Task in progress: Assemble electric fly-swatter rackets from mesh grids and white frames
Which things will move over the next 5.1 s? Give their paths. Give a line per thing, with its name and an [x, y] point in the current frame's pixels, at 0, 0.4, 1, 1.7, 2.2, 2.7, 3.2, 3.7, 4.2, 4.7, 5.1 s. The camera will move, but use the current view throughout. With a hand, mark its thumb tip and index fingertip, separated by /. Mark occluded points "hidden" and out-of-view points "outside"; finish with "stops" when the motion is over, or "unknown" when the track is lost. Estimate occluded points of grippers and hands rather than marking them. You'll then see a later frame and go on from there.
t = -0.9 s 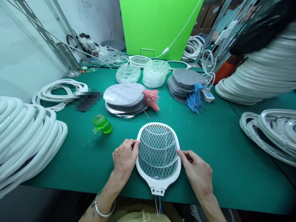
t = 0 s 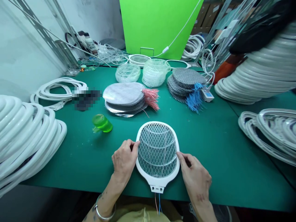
small green squeeze bottle: [103, 124] [103, 124] [103, 124] [103, 124] [103, 124] [103, 124] [103, 124] [103, 124] [103, 124] [107, 126] [131, 163]
left hand: [137, 143]/[134, 148] [135, 145]/[135, 150] [135, 146]/[134, 152] [134, 146]/[133, 152] [136, 149]/[143, 136] [139, 152]/[143, 136] [146, 178]/[143, 137] [156, 134]/[155, 121] [138, 118]/[134, 102] [117, 133]/[107, 116] [140, 179]/[138, 158]
right hand: [179, 154]/[180, 158] [178, 156]/[179, 157] [180, 158]/[179, 160] [179, 158]/[180, 164] [175, 163]/[177, 145] [167, 173]/[171, 148] [162, 184]/[168, 149] stops

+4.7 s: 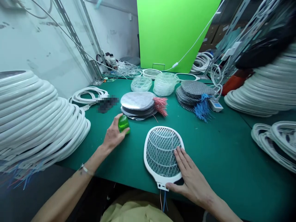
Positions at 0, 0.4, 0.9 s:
small green squeeze bottle: [123, 125] [142, 156] [155, 122]
left hand: [131, 131]/[125, 116] [149, 169]/[149, 149] [158, 125]/[156, 111]

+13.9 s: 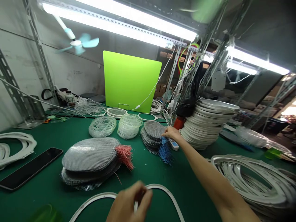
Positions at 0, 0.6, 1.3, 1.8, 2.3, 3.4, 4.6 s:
metal mesh grid with blue wire: [155, 129] [158, 128] [159, 130] [159, 130] [159, 130] outside outside
right hand: [162, 133]/[164, 132] [167, 126]/[165, 129] [167, 130]/[165, 131] unknown

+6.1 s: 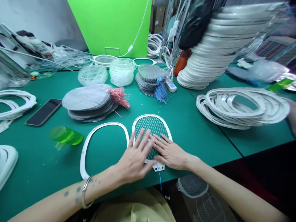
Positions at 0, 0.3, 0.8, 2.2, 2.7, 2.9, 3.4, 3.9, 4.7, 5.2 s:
clear ribbed plastic spacer: hidden hidden hidden [117, 66] [130, 80] [167, 125] [159, 134] [156, 136] [155, 137] [154, 138]
left hand: [155, 161]/[157, 143] [160, 188]/[167, 184] [160, 180]/[164, 182] unknown
right hand: [154, 158]/[147, 141] [155, 160]/[148, 140] [155, 164]/[148, 140] [120, 66]/[123, 64] [139, 96]/[143, 99] [164, 145]/[167, 151] [158, 151]/[159, 156] [156, 151]/[157, 155] [155, 152]/[156, 156] [163, 160]/[162, 158]

